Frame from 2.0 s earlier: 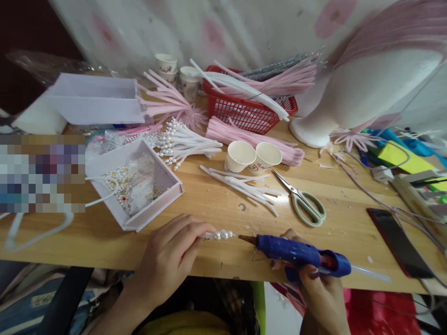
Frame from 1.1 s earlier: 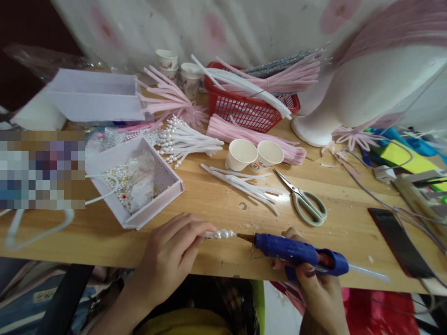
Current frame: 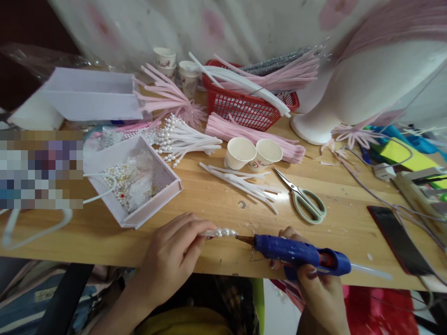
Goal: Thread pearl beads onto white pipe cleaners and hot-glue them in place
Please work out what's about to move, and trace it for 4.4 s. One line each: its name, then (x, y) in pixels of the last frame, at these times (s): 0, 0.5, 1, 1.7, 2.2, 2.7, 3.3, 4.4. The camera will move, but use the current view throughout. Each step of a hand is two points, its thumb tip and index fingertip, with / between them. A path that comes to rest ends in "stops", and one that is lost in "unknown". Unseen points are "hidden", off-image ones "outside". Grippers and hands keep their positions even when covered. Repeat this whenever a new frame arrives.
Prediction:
folded white pipe cleaner with pearl tips: (215, 234) (215, 226) (209, 229) (246, 214) (250, 215) (241, 215) (258, 234) hidden
blue hot glue gun: (301, 254) (307, 252) (315, 220) (316, 224) stops
left hand: (198, 229)/(215, 233) (200, 227)/(211, 230) (225, 222)/(218, 221) (227, 239)/(237, 205) (151, 166)/(161, 171) (155, 172)/(165, 176) (228, 216)/(220, 210) (173, 196)/(162, 200)
right hand: (300, 262)/(275, 269) (300, 250)/(281, 262) (307, 217)/(304, 224) (234, 226)/(219, 214) (253, 219)/(236, 218) (244, 219)/(231, 223) (251, 226)/(243, 234) unknown

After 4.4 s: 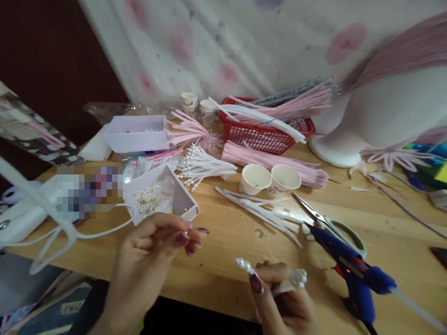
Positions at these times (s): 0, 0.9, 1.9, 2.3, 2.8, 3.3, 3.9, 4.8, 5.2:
folded white pipe cleaner with pearl tips: hidden (251, 289) (247, 284) (248, 284) (252, 285) (251, 285) (248, 287) (242, 287) (243, 284)
left hand: (191, 229)/(181, 230) (219, 244)/(222, 243) (219, 244)/(219, 244) (224, 243)/(224, 244) (226, 246)/(224, 245) (221, 243)/(223, 247) (223, 242)/(224, 248) (224, 244)/(223, 247) (228, 247)/(223, 251)

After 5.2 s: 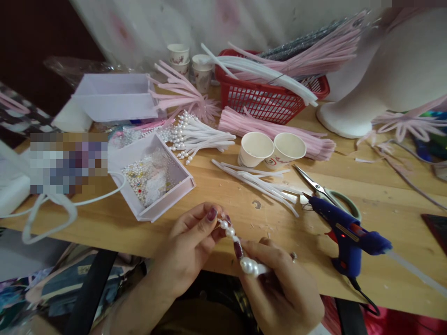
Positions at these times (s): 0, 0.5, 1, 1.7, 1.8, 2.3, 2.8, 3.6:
folded white pipe cleaner with pearl tips: (239, 249) (239, 248) (238, 247) (242, 239) (242, 236) (235, 243) (240, 234) (245, 228)
left hand: (224, 215)/(218, 220) (224, 215)/(219, 220) (226, 216)/(220, 218) (220, 215)/(220, 204) (222, 215)/(221, 203) (226, 213)/(219, 207) (222, 208)/(222, 213) (182, 201)/(191, 223)
right hand: (241, 252)/(236, 257) (242, 248)/(238, 253) (243, 251)/(236, 253) (240, 245)/(232, 250) (239, 243)/(229, 246) (232, 243)/(221, 245) (233, 235)/(221, 231) (237, 229)/(225, 226)

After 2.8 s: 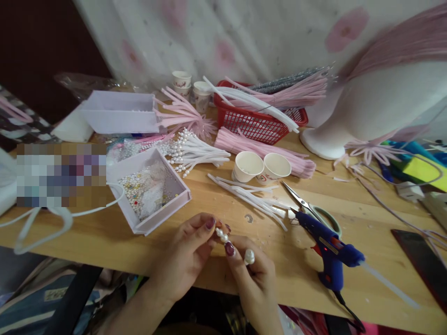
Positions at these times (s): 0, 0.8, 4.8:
folded white pipe cleaner with pearl tips: (233, 247) (238, 240) (218, 204)
left hand: (218, 221)/(217, 225) (183, 213)/(188, 235) unknown

